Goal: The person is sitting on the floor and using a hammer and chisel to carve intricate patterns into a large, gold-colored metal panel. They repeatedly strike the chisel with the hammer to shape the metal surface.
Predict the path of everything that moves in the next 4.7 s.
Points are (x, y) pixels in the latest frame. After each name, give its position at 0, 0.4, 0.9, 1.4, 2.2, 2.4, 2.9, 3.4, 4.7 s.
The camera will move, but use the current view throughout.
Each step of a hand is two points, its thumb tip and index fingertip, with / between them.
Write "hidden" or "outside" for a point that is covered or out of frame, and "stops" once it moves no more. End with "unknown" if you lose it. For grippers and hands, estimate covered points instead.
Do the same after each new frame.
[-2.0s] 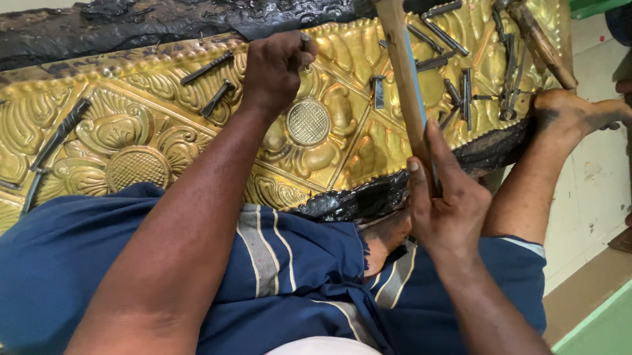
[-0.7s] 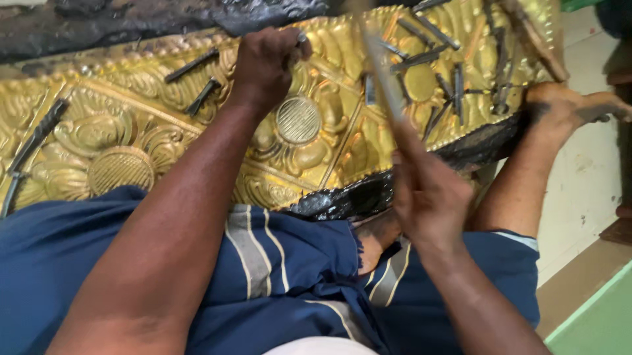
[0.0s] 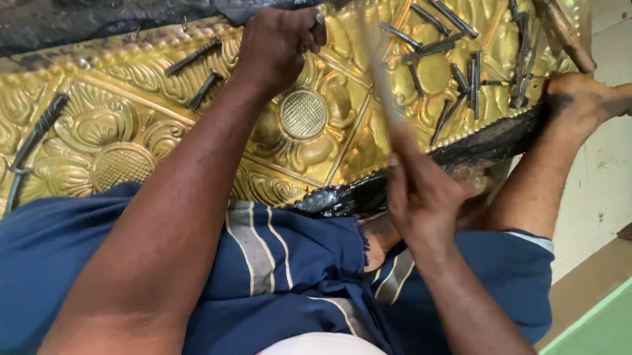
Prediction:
wooden-handled hammer: (387, 94) (396, 104) (329, 161) (325, 159) (391, 97) (343, 102) (355, 106) (402, 68) (385, 84)
small steel chisel: (318, 24) (284, 25) (240, 27) (268, 25) (279, 31) (281, 38) (264, 21) (260, 27) (275, 29)
left hand: (298, 26)/(318, 37) outside (253, 38)/(247, 39) (263, 36)/(267, 40) (255, 41)/(270, 45) (260, 44)/(269, 45) (257, 22)/(259, 38) (262, 33)/(260, 43) (259, 39)/(262, 41)
right hand: (396, 157)/(403, 127) (391, 170)/(410, 134) (337, 199)/(335, 179) (326, 193)/(325, 165) (376, 158)/(408, 119) (348, 154)/(365, 117) (354, 164)/(374, 128) (392, 142)/(424, 95) (380, 146)/(403, 112)

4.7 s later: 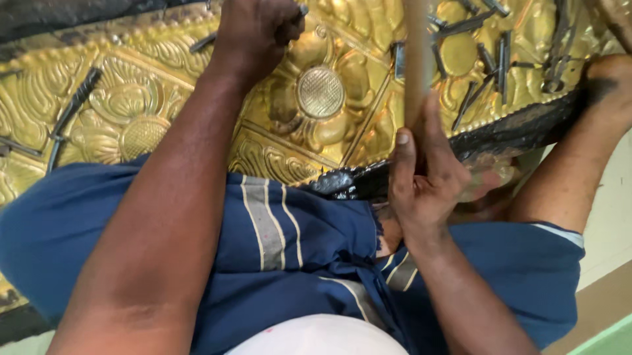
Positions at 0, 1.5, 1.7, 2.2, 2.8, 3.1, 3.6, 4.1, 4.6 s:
wooden-handled hammer: (417, 69) (370, 85) (410, 116) (432, 136) (418, 121) (418, 112) (419, 110) (417, 108) (415, 118)
left hand: (285, 25)/(288, 27) (295, 31)/(309, 26) outside (167, 84)/(164, 79) outside outside outside outside outside
right hand: (410, 136)/(436, 100) (373, 155)/(395, 119) (400, 174)/(412, 139) (422, 177)/(436, 149) (408, 167)/(415, 142) (405, 157)/(415, 132) (407, 154)/(412, 131) (406, 152)/(412, 129) (404, 159)/(408, 140)

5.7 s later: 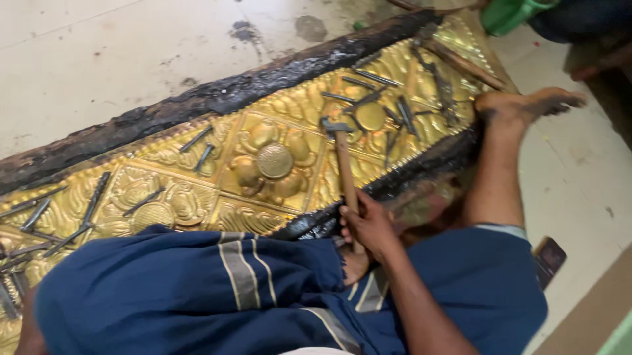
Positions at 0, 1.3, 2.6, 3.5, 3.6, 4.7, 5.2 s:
wooden-handled hammer: (347, 179) (366, 183) (342, 194) (391, 213) stops
flat tapered steel chisel: (364, 101) (364, 101) (364, 101) (364, 101) (402, 123) (395, 119) (395, 119)
metal divider compass: (444, 97) (444, 97) (444, 97) (444, 97) (444, 97) (444, 97) (520, 109)
left hand: (143, 227)/(144, 207) outside (212, 160)/(214, 133) (203, 147)/(208, 143) (203, 147)/(207, 143) unknown
right hand: (339, 208)/(339, 194) (365, 209)/(363, 206) (344, 226)/(340, 213) (430, 142)/(418, 120) (430, 143)/(416, 125) (506, 163)/(513, 151) (506, 140)/(518, 131)

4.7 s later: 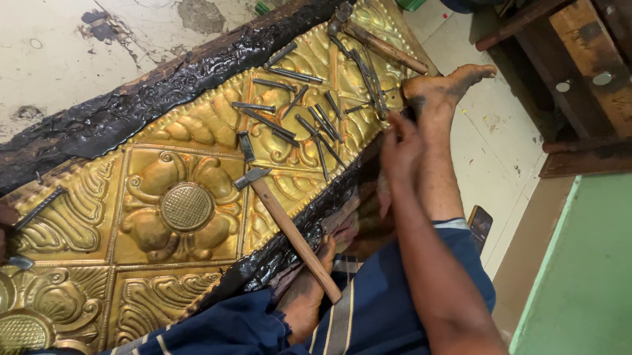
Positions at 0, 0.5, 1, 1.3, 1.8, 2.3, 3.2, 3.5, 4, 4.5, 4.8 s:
wooden-handled hammer: (289, 229) (289, 229) (289, 229) (289, 229) (289, 229) (279, 213) (193, 193) (185, 177) (298, 151) (169, 192) (204, 180)
slim steel punch: hidden hidden hidden hidden (90, 209) (45, 167) (101, 157) (111, 157) (109, 150) (108, 152) (108, 155)
metal divider compass: (373, 87) (380, 71) (339, 89) stops
right hand: (388, 127)/(390, 113) (383, 100)/(391, 87) (335, 132)/(338, 126) (311, 131)/(310, 129) (208, 241)/(204, 209) (289, 230)/(286, 218) (231, 235)/(213, 203) (229, 235)/(215, 201) (259, 219)/(258, 204) (228, 232)/(211, 195) (228, 243)/(215, 200)

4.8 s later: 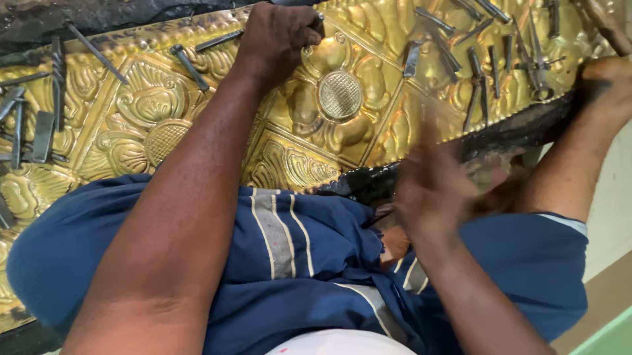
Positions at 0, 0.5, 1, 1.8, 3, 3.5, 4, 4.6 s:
wooden-handled hammer: (434, 84) (395, 66) (496, 79) (370, 83) (452, 79) (445, 70) (453, 69) (453, 70)
slim steel punch: (319, 22) (314, 14) (312, 22) (307, 29) (295, 2) (313, 23) (317, 25) (317, 20)
left hand: (313, 19)/(311, 30) (310, 19)/(309, 31) (309, 27)/(307, 35) (307, 32)/(307, 40) (310, 6)/(308, 17) (315, 32)/(314, 39) (317, 31)/(315, 38) (317, 34)/(311, 34)
right hand: (409, 156)/(433, 108) (409, 140)/(426, 99) (438, 147)/(465, 108) (394, 148)/(407, 112) (416, 156)/(453, 117) (429, 143)/(468, 100) (417, 145)/(438, 107) (425, 150)/(460, 114)

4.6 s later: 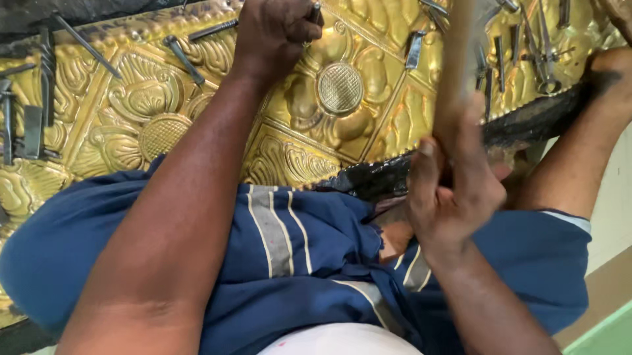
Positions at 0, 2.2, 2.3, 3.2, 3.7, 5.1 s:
wooden-handled hammer: (456, 64) (401, 71) (449, 81) (418, 66) (471, 83) (378, 82)
slim steel punch: (315, 12) (306, 1) (306, 2) (313, 10) (311, 21) (318, 20)
left hand: (315, 27)/(308, 27) (299, 7)/(302, 14) outside/(296, 8) (299, 25)/(305, 31) (296, 31)/(304, 41) (302, 35)/(320, 40)
right hand: (427, 148)/(463, 112) (406, 138)/(427, 109) (422, 150)/(462, 112) (405, 143)/(443, 95) (417, 150)/(450, 112) (387, 152)/(407, 107)

